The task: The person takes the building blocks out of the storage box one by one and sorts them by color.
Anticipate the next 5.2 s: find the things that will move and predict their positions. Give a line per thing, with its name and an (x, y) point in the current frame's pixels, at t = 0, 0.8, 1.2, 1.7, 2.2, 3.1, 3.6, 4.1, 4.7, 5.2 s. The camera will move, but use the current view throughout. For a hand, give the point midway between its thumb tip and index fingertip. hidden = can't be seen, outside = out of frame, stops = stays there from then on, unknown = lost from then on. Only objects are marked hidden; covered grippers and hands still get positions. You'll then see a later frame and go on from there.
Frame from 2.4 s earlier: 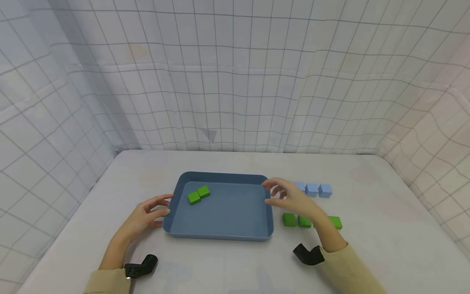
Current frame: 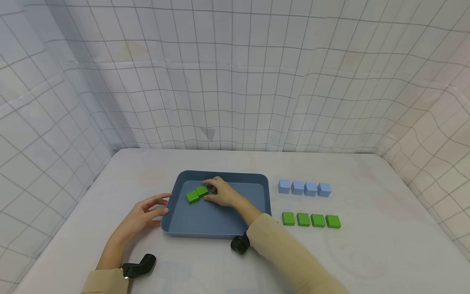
green square block: (202, 191) (203, 193) (203, 189) (204, 186) (220, 185) (269, 194) (297, 197) (323, 205) (351, 216) (350, 222)
right hand: (195, 190) (197, 193) (196, 189) (199, 187) (214, 186) (262, 195) (290, 199) (316, 206) (343, 218) (344, 222)

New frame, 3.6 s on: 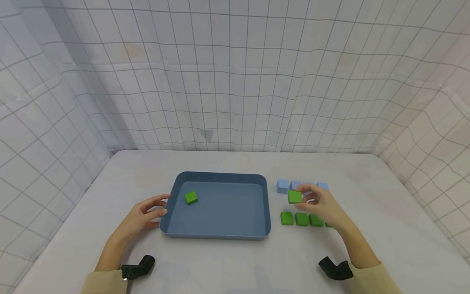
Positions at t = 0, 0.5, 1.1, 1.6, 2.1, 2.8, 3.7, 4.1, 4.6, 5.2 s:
green square block: (295, 197) (321, 205) (348, 215) (347, 221) stops
right hand: (288, 199) (314, 206) (341, 217) (341, 221) (340, 222) (340, 218) (273, 193) (241, 191) (213, 193) (193, 193)

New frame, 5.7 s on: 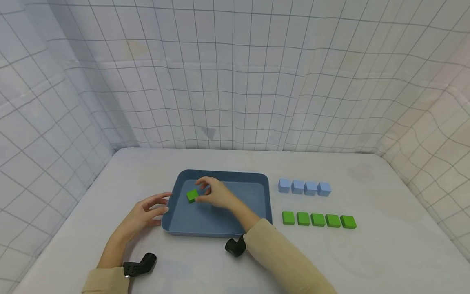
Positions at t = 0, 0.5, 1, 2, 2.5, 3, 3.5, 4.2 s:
green square block: (192, 196) (192, 196) (193, 196) (194, 195) (194, 189) (201, 185) (215, 183) (245, 186)
right hand: (189, 191) (187, 194) (187, 195) (189, 194) (189, 190) (196, 186) (210, 184) (239, 188)

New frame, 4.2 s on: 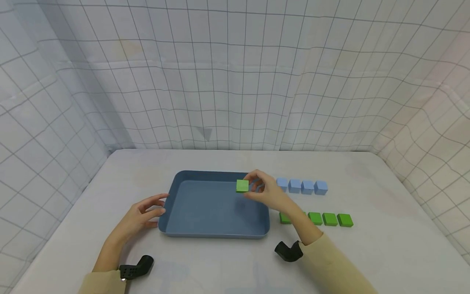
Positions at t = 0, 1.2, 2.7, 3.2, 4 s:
green square block: (242, 186) (300, 197) (360, 216) (361, 220) (359, 221)
right hand: (236, 188) (295, 199) (354, 217) (356, 220) (354, 222)

